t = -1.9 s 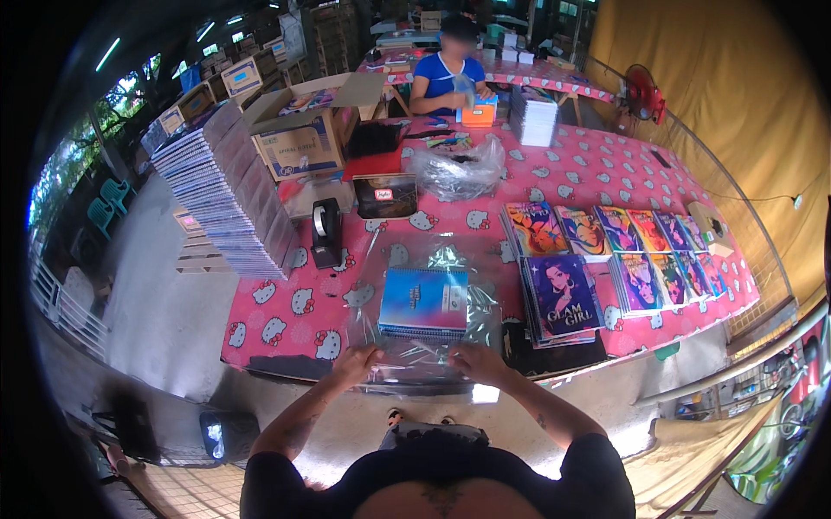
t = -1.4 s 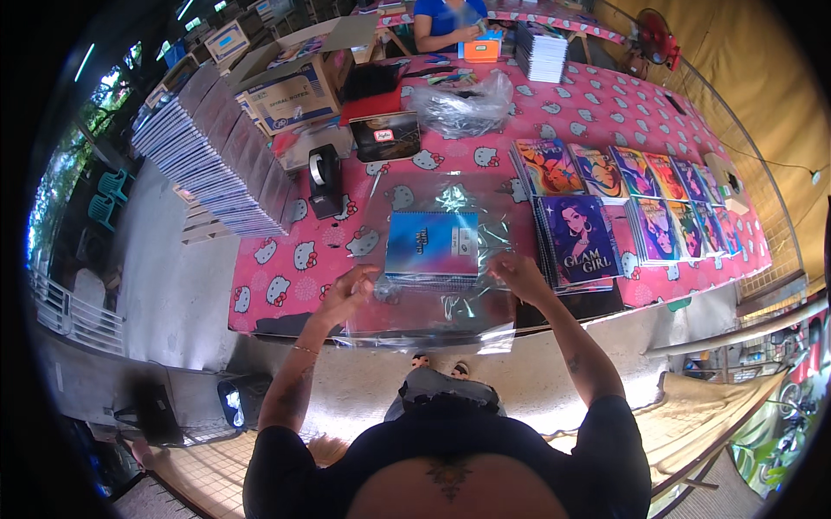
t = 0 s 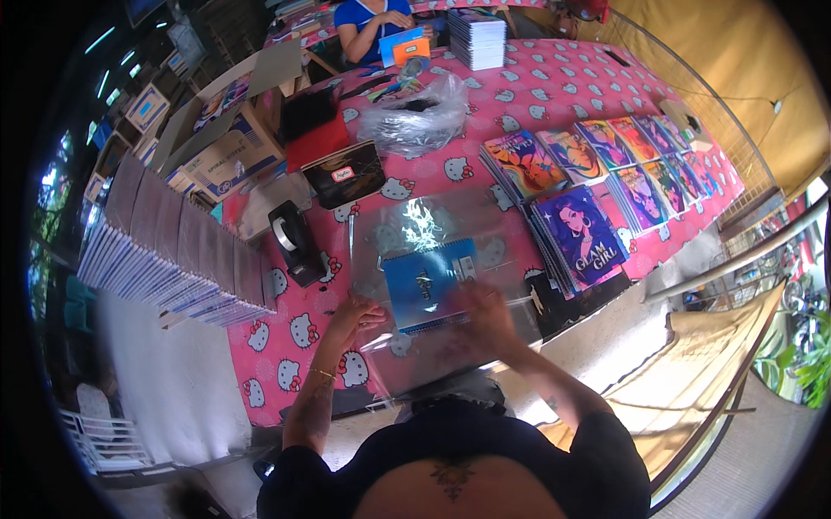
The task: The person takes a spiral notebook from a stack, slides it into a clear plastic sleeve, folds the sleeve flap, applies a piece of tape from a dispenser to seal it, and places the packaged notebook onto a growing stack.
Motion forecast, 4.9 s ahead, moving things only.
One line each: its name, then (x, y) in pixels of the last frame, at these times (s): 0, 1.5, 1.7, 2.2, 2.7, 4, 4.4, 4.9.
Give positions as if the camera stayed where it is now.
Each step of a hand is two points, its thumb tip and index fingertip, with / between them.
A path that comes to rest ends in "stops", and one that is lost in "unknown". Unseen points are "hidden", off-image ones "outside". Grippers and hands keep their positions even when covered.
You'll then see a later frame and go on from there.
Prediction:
left hand: (369, 303)/(372, 303) (410, 216)/(411, 206) (413, 211)/(414, 201) (417, 216)/(423, 205) (435, 287)/(436, 279) (294, 264)/(295, 265) (297, 264)/(298, 265) (386, 291)/(387, 295)
right hand: (453, 327)/(451, 295) (428, 344)/(422, 309) (427, 342)/(420, 307) (430, 344)/(419, 307) (426, 335)/(421, 302) (465, 322)/(455, 290) stops

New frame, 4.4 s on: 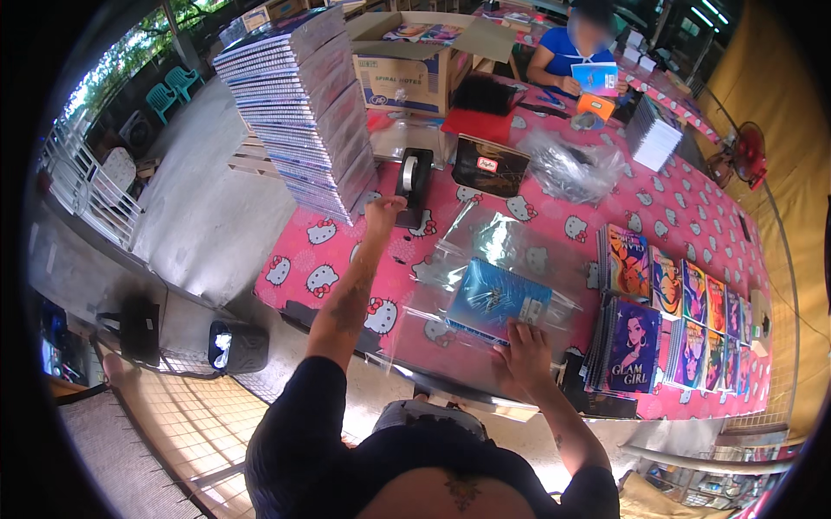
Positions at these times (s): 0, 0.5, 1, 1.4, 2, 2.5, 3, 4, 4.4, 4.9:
bundle of spiral notebooks with blue and purple covers: (499, 302) (499, 302) (499, 302) (495, 299) (504, 291) (493, 281) (502, 288) (499, 290) (503, 300) (501, 291)
clear plastic wrapping sheet: (499, 300) (500, 302) (500, 299) (496, 300) (508, 274) (493, 267) (504, 275) (506, 280) (508, 290) (508, 276)
left hand: (401, 203)/(401, 205) (462, 278)/(459, 282) (496, 317)/(471, 310) (497, 343)/(509, 333) (397, 200)/(391, 197) (393, 219)/(392, 219) (467, 251)/(476, 245) (484, 274)/(493, 241) (473, 295)/(493, 266) (502, 247)/(512, 226)
right hand: (501, 347)/(512, 321) (495, 349)/(509, 324) (496, 343)/(511, 317) (521, 269)/(524, 270) (541, 304)/(546, 281) (477, 283)/(485, 250) (540, 288)/(564, 250) (519, 279)/(514, 233) (514, 303)/(509, 278) (525, 261)/(522, 226)

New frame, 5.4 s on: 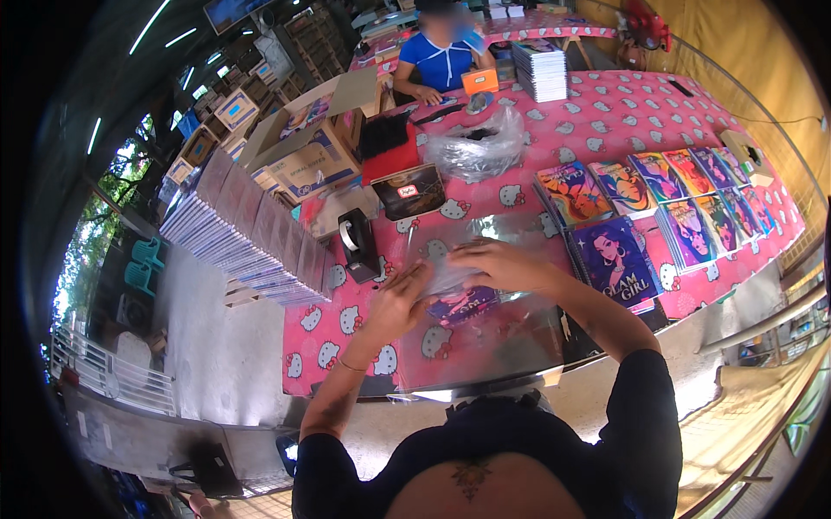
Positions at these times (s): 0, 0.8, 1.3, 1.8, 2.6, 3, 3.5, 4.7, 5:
left hand: (436, 308)/(431, 267) (362, 257)/(347, 253) (353, 280)/(354, 282) (451, 260)/(451, 261) (472, 281)/(446, 237) (470, 281)/(450, 243) (466, 283)/(468, 254) (453, 290)/(437, 256) (454, 292)/(432, 263)
right hand: (466, 291)/(452, 267) (452, 263)/(450, 251) (455, 259)/(452, 250) (458, 257)/(456, 244) (434, 354)/(428, 355) (429, 360)/(424, 358) (431, 367)/(426, 362) (458, 279)/(448, 250) (455, 275)/(444, 261)

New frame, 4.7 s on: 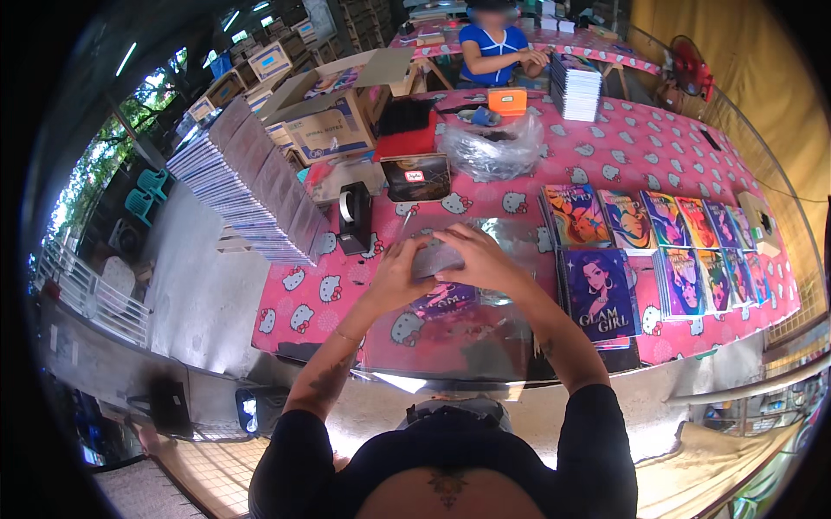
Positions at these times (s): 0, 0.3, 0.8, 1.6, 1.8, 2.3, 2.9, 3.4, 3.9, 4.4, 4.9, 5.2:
bundle of spiral notebooks with blue and purple covers: (441, 282) (439, 281) (440, 282) (442, 260) (427, 259) (420, 287) (420, 287) (414, 289) (439, 290) (429, 292) stops
clear plastic wrapping sheet: (440, 272) (436, 272) (439, 274) (447, 257) (434, 256) (421, 271) (409, 267) (402, 273) (429, 274) stops
left hand: (435, 280)/(427, 244) (435, 282)/(421, 250) (433, 281)/(418, 251) (435, 268)/(411, 239) (393, 286)/(379, 251) (330, 227)/(331, 225) (349, 254)/(349, 254) (377, 253)/(383, 235) (417, 251)/(422, 248) (425, 256)/(424, 213) (408, 237)/(413, 232) (383, 213)/(389, 197)
right hand: (442, 271)/(439, 240) (440, 266)/(433, 250) (433, 251)/(434, 248) (458, 288)/(425, 283) (465, 274)/(456, 261) (461, 240)/(459, 224) (423, 220)/(428, 205) (375, 286)/(377, 257) (456, 303)/(453, 268) (447, 270)/(445, 243) (425, 239)/(432, 240) (417, 236)/(417, 227)

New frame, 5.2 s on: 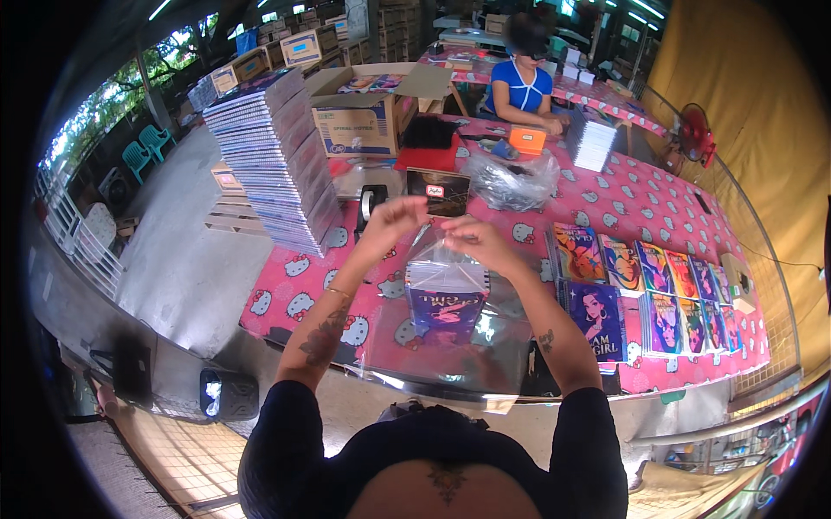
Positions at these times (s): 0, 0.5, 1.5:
left hand: (419, 217)/(425, 203) (431, 296)/(438, 274) (393, 220)/(386, 217)
right hand: (447, 244)/(444, 236) (461, 298)/(456, 278) (460, 277)/(463, 264)

